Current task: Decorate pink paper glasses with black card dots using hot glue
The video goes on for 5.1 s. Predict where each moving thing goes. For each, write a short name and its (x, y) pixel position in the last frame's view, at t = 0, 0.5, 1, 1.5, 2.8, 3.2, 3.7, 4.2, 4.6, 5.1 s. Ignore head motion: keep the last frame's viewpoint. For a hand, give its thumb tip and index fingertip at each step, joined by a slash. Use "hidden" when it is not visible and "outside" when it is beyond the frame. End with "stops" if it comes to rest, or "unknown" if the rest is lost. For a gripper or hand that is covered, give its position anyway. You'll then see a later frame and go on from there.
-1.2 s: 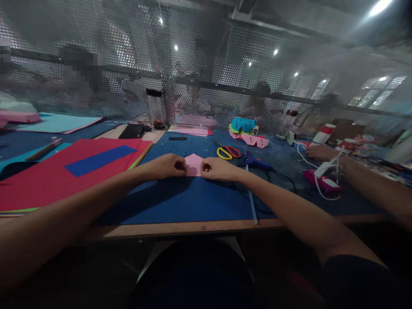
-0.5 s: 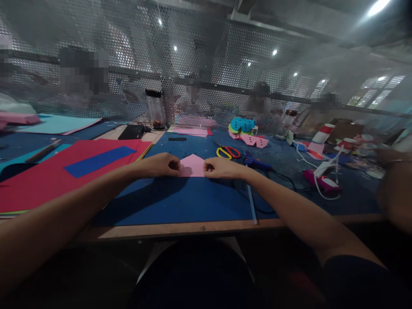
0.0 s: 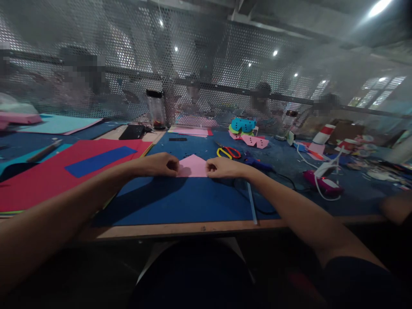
left hand: (176, 175)/(174, 175) (174, 176)/(174, 175) (170, 176)/(170, 176) (169, 176)/(168, 176) (164, 175)/(163, 176) (159, 175)/(160, 176) (155, 175)/(157, 176) (154, 175)/(156, 176) (152, 175)/(154, 176) (175, 176)/(173, 175)
right hand: (211, 176)/(208, 175) (212, 175)/(210, 175) (213, 175)/(211, 175) (215, 176)/(213, 175) (223, 177)/(222, 176) (225, 176)/(224, 176) (227, 176)/(226, 176) (233, 177)/(227, 176) (225, 176)/(222, 174) (217, 176)/(217, 175)

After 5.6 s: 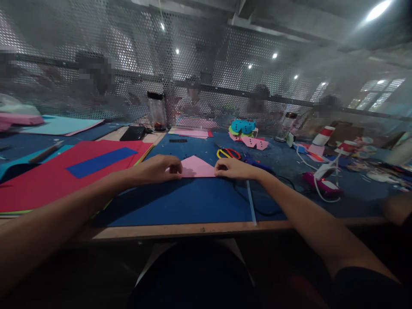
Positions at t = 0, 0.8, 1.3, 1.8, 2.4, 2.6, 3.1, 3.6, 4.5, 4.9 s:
left hand: (180, 176)/(180, 174) (182, 174)/(180, 176) (180, 175)/(180, 176) (180, 173)/(176, 174) (179, 174)/(174, 174) (176, 174)/(171, 174) (171, 174)/(165, 174) (167, 175)/(166, 174) (178, 174)/(180, 176) (178, 174)/(182, 177)

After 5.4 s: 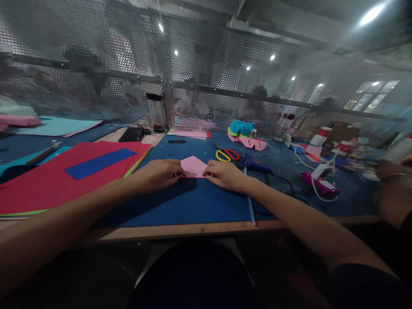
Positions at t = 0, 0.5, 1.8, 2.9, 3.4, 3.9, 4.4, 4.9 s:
left hand: (178, 175)/(184, 177) (179, 176)/(187, 179) (180, 178)/(194, 179) (194, 174)/(192, 175) (190, 175)/(192, 175) (187, 176)/(188, 176) (184, 176)/(185, 176) (180, 176)/(181, 177)
right hand: (207, 176)/(204, 176) (207, 178)/(202, 177) (204, 179)/(200, 178) (203, 175)/(200, 175) (210, 175)/(204, 176) (214, 176)/(209, 176) (218, 176)/(212, 176) (220, 177)/(216, 177)

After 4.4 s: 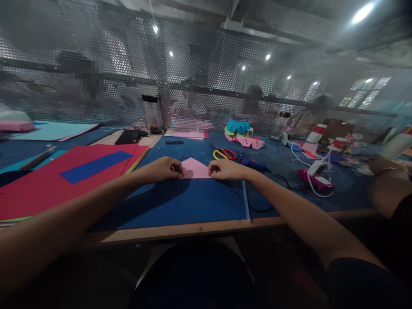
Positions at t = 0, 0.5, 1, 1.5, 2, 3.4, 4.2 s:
left hand: (182, 177)/(182, 177) (177, 177)/(179, 177) (175, 177)/(176, 178) (171, 177)/(172, 178) (167, 178)/(167, 178) (155, 176)/(157, 179) (147, 175)/(148, 178)
right hand: (216, 176)/(210, 176) (218, 176)/(213, 176) (217, 177)/(213, 176) (217, 177)/(213, 176) (219, 177)/(215, 176) (223, 176)/(218, 176) (227, 177)/(222, 176)

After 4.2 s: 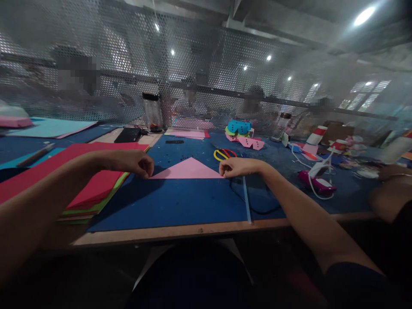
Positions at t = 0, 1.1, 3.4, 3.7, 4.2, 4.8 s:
left hand: (146, 174)/(148, 177) (172, 174)/(172, 176) unknown
right hand: (227, 178)/(223, 177) (209, 177)/(209, 176) (204, 177)/(203, 177) (201, 177)/(201, 178) stops

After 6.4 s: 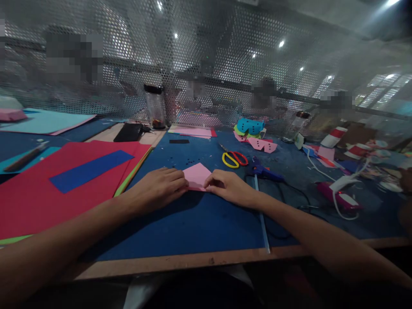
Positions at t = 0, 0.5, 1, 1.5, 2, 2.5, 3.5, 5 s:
left hand: (187, 188)/(185, 189) (187, 189)/(185, 191) (184, 189)/(181, 190) (182, 187)/(181, 187) (172, 186)/(171, 187) (168, 186)/(164, 185) (159, 187)/(154, 186) (184, 187)/(183, 187)
right hand: (208, 188)/(205, 188) (207, 193)/(208, 190) (208, 189)/(211, 188) (212, 187)/(213, 188) (213, 186)/(217, 187) (214, 186)/(218, 187) (214, 185)/(221, 187) (218, 186)/(227, 187)

